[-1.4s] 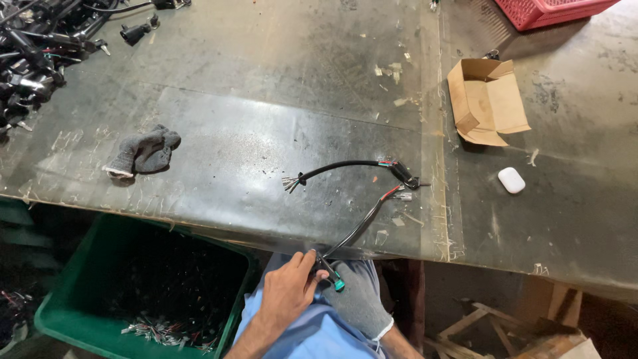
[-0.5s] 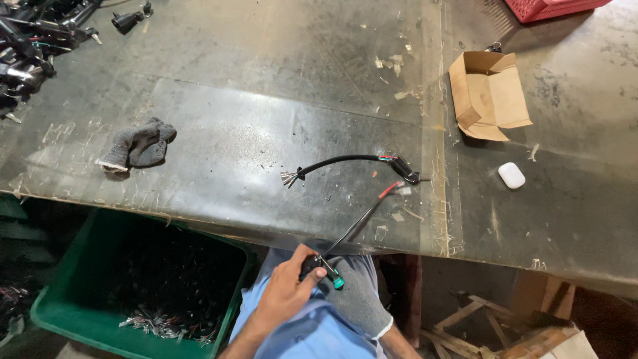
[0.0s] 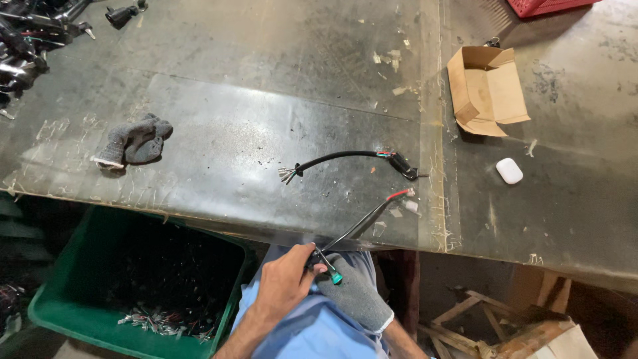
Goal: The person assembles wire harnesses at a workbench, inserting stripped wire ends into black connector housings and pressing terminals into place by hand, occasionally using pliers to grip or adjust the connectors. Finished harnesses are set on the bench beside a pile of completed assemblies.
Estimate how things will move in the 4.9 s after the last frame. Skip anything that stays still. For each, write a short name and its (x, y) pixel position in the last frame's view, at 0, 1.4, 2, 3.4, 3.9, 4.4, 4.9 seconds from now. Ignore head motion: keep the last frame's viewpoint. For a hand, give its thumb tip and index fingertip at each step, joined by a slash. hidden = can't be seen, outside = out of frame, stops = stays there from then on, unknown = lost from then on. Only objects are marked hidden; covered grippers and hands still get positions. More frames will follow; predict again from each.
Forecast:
left hand: (324, 267)/(312, 250) (324, 260)/(310, 254) (306, 257)/(311, 260) (322, 267)/(310, 247) (313, 258)/(314, 263) (316, 271)/(310, 258) (318, 267)/(306, 248)

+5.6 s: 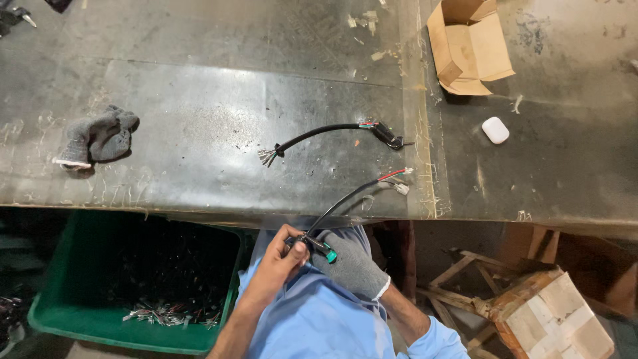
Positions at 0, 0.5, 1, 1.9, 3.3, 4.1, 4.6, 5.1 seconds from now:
left hand: (304, 243)/(303, 240) (314, 247)/(306, 237) (318, 247)/(305, 230) (317, 245)/(305, 227) (316, 246)/(305, 236) (321, 247)/(309, 235) (309, 244)/(309, 250) (320, 249)/(306, 235)

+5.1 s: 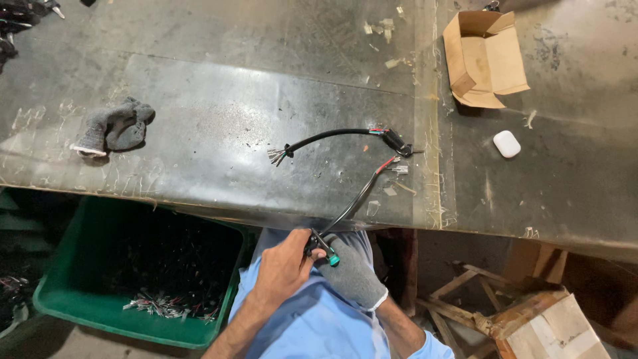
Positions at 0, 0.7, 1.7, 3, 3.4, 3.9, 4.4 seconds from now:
left hand: (323, 251)/(309, 236) (322, 247)/(305, 235) (317, 242)/(317, 243) (309, 249)/(308, 242) (314, 246)/(308, 235) (316, 247)/(310, 239) (325, 249)/(314, 231)

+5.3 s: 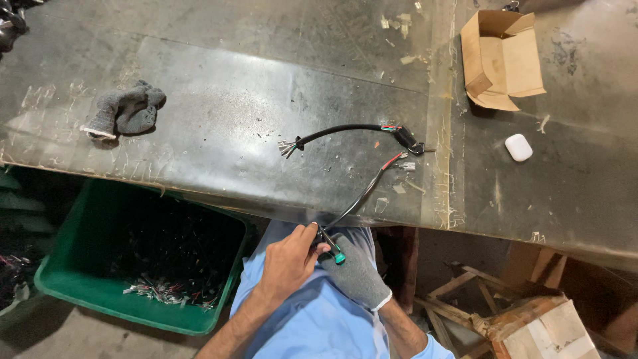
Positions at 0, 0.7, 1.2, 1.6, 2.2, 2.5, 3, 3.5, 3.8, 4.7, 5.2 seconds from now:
black ignition switch with wire harness: (351, 208) (349, 209) (353, 215) (355, 211) (348, 201) (320, 199) (276, 126) (231, 89) stops
black ignition switch with wire harness: (358, 127) (358, 127) (358, 127) (358, 127) (358, 127) (358, 127) (358, 127) (358, 127) (354, 112) (313, 233) (307, 212)
teal-handled pliers: (339, 256) (336, 255) (340, 258) (340, 255) (337, 251) (336, 252) (361, 186) (361, 180) stops
left hand: (327, 247)/(315, 228) (326, 246)/(314, 228) (317, 241)/(317, 242) (329, 248)/(318, 228) (322, 239)/(308, 220) (312, 239)/(303, 231) (268, 174)/(252, 159) (289, 132)/(275, 105) (311, 115)/(313, 108) (290, 220)/(277, 213) (261, 210)/(252, 191)
right hand: (324, 257)/(327, 247) (323, 259)/(326, 248) (323, 255)/(326, 248) (326, 251)/(328, 243) (324, 254)/(327, 237) (320, 257)/(329, 240) (343, 198)/(360, 176) (339, 187)/(361, 166) (376, 168)/(403, 145) (335, 253)/(333, 242) (330, 247)/(328, 242)

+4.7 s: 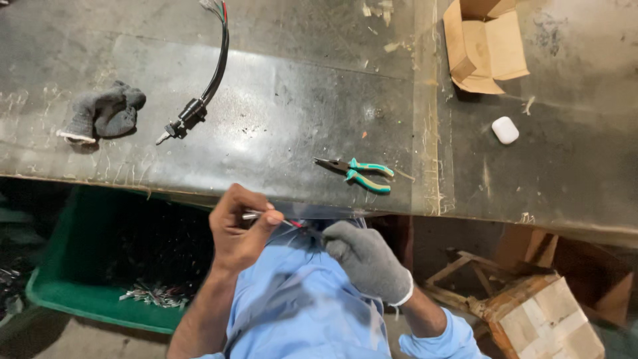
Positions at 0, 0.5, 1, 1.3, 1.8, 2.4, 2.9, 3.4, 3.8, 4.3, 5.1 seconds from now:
black ignition switch with wire harness: (304, 226) (298, 206) (347, 219) (352, 210) (353, 210) (350, 210) (350, 204) (318, 187) (344, 210) (338, 203) (338, 212)
teal-handled pliers: (353, 172) (353, 172) (353, 172) (353, 172) (353, 172) (353, 172) (353, 172) (353, 210) (351, 228) (341, 230) (325, 248)
left hand: (281, 215)/(267, 209) (250, 207)/(241, 188) (310, 249)/(309, 241) (314, 247)/(313, 245) (314, 246)/(319, 238) (321, 252)/(323, 240) (314, 243)/(315, 227) (304, 230)/(294, 207) (301, 251)/(304, 229) (305, 252)/(301, 234) (305, 249)/(302, 238)
right hand: (328, 245)/(325, 235) (323, 240)/(322, 235) (317, 243)/(316, 237) (319, 243)/(320, 229) (318, 247)/(325, 237) (324, 245)/(329, 242) (324, 237)/(326, 233) (342, 208)/(353, 189) (328, 220)/(322, 217) (320, 222)/(317, 225) (310, 251)/(312, 240)

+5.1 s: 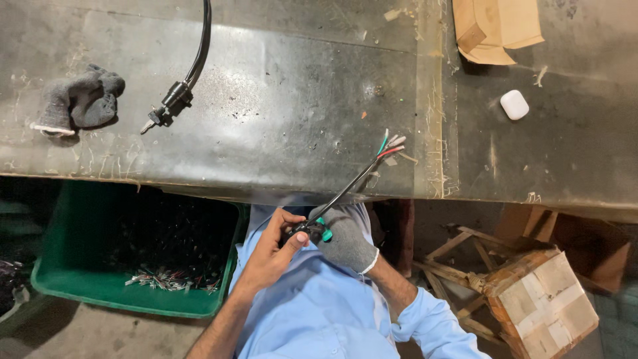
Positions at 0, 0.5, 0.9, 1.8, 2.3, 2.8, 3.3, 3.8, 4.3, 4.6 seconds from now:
black ignition switch with wire harness: (338, 196) (337, 196) (324, 191) (332, 181) (329, 181) (327, 181) (324, 180) (323, 181) (320, 181) (326, 187)
left hand: (304, 235)/(302, 224) (295, 225)/(302, 224) (305, 225)/(295, 211) (310, 230)/(296, 212) (308, 230)/(293, 214) (304, 229)/(294, 210) (299, 226)/(292, 206) (299, 227)/(291, 208) (297, 227)/(288, 208) (298, 230)/(292, 216)
right hand: (311, 236)/(312, 225) (319, 238)/(318, 227) (310, 236)/(316, 224) (315, 238)/(325, 223) (314, 248)/(325, 234) (310, 244)/(322, 234) (306, 243)/(318, 232) (306, 243)/(318, 230) (301, 244)/(316, 232) (307, 242)/(313, 226)

